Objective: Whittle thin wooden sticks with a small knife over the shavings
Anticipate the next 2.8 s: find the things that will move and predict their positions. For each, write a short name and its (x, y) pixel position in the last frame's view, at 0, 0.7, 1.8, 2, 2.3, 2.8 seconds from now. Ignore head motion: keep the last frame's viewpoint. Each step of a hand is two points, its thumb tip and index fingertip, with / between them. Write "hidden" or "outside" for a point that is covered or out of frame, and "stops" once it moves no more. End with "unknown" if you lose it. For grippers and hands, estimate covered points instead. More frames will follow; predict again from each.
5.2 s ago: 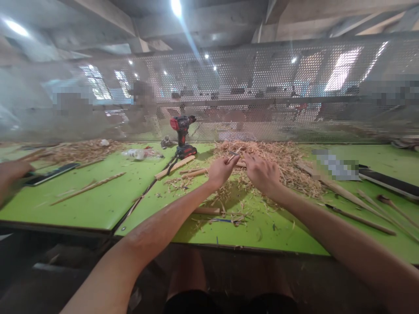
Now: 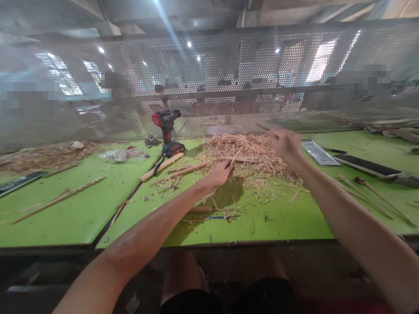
thin pale wooden stick: (234, 158) (230, 150) (237, 153) (237, 153) (232, 147) (234, 151)
small dark-handled knife: (270, 131) (233, 154) (268, 137) (273, 134) (239, 155) (274, 134)
left hand: (232, 165)/(231, 170) (231, 158)/(229, 161) (236, 159)/(235, 167) (236, 159)/(238, 166) (232, 157)/(233, 162) (232, 157)/(233, 164)
right hand: (267, 133)/(263, 136) (235, 155)/(230, 154) unknown

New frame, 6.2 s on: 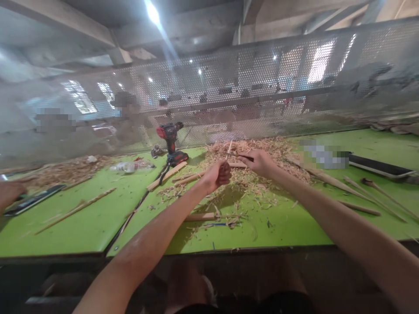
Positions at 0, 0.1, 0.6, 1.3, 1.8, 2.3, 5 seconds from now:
small dark-handled knife: (244, 156) (244, 154) (237, 158) (238, 159) (265, 138) (236, 161) (261, 147)
left hand: (229, 162)/(223, 168) (228, 157)/(220, 168) (226, 163)/(221, 167) (230, 164)/(224, 170) (234, 169)/(227, 173) (232, 165)/(227, 171) unknown
right hand: (237, 158)/(234, 157) (240, 153)/(235, 154) (234, 159)/(233, 164) (236, 159)/(231, 161) (261, 140)/(258, 140) (235, 163)/(229, 163) (254, 148)/(251, 150)

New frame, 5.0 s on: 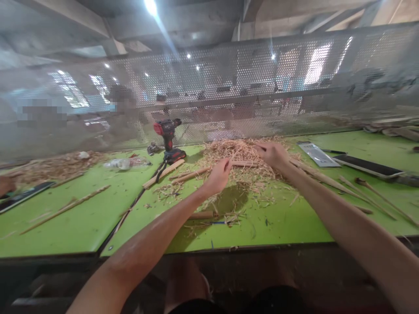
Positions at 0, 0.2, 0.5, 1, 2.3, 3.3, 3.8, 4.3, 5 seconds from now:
thin pale wooden stick: hidden (230, 155) (231, 152) (236, 154) (223, 155) (242, 157) (229, 154) (227, 152) (232, 156)
small dark-handled knife: (259, 146) (262, 143) (238, 157) (259, 146) (240, 160) (253, 141) (237, 156) (241, 153) (246, 148)
right hand: (253, 147)/(249, 149) (254, 142)/(251, 144) (235, 159)/(233, 162) (254, 146)/(251, 149) (230, 161)/(233, 166) (242, 146)/(247, 150) (234, 160)/(230, 162) unknown

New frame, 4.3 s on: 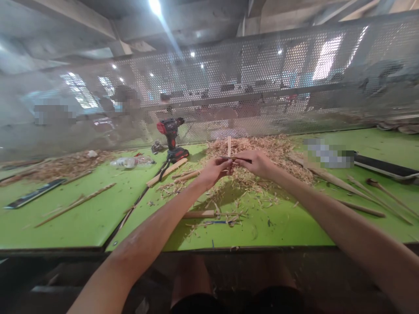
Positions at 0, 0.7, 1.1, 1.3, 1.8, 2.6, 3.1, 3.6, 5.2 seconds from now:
thin pale wooden stick: (229, 151) (234, 155) (231, 152) (237, 155) (232, 152) (235, 154) (235, 153) (234, 151) (242, 159)
small dark-handled knife: (243, 152) (249, 147) (238, 156) (255, 144) (238, 158) (245, 153) (260, 143) (239, 157) (268, 142)
left hand: (237, 160)/(233, 163) (241, 164)/(236, 167) (238, 162)/(233, 164) (242, 167)/(238, 169) (239, 161)/(234, 165) (239, 165)/(235, 168) (239, 164)/(238, 167) (239, 163)/(235, 167) (242, 173)/(239, 176)

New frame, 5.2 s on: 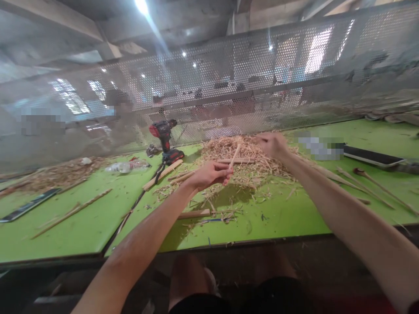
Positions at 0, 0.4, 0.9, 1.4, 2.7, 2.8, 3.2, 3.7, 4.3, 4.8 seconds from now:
thin pale wooden stick: (234, 158) (228, 152) (228, 154) (227, 153) (232, 161) (232, 157) (223, 144) (228, 148) (223, 147) (226, 150)
small dark-handled knife: (260, 140) (253, 141) (239, 151) (266, 134) (247, 142) (248, 141) (230, 150) (236, 142) (227, 153) hidden
left hand: (235, 172)/(232, 174) (231, 163)/(230, 166) (232, 163)/(229, 168) (231, 165)/(231, 166) (228, 166)/(228, 174) (229, 165)/(225, 172) (223, 154)/(221, 164) (230, 155)/(222, 165) (226, 152)/(220, 160) (225, 158)/(221, 163)
right hand: (255, 139)/(250, 141) (242, 141)/(241, 144) (233, 153)/(228, 153) (257, 133)/(253, 140) (238, 152)/(245, 155) (238, 147)/(245, 151) (231, 151)/(226, 151) (238, 146)/(232, 142) (232, 153)/(224, 151) unknown

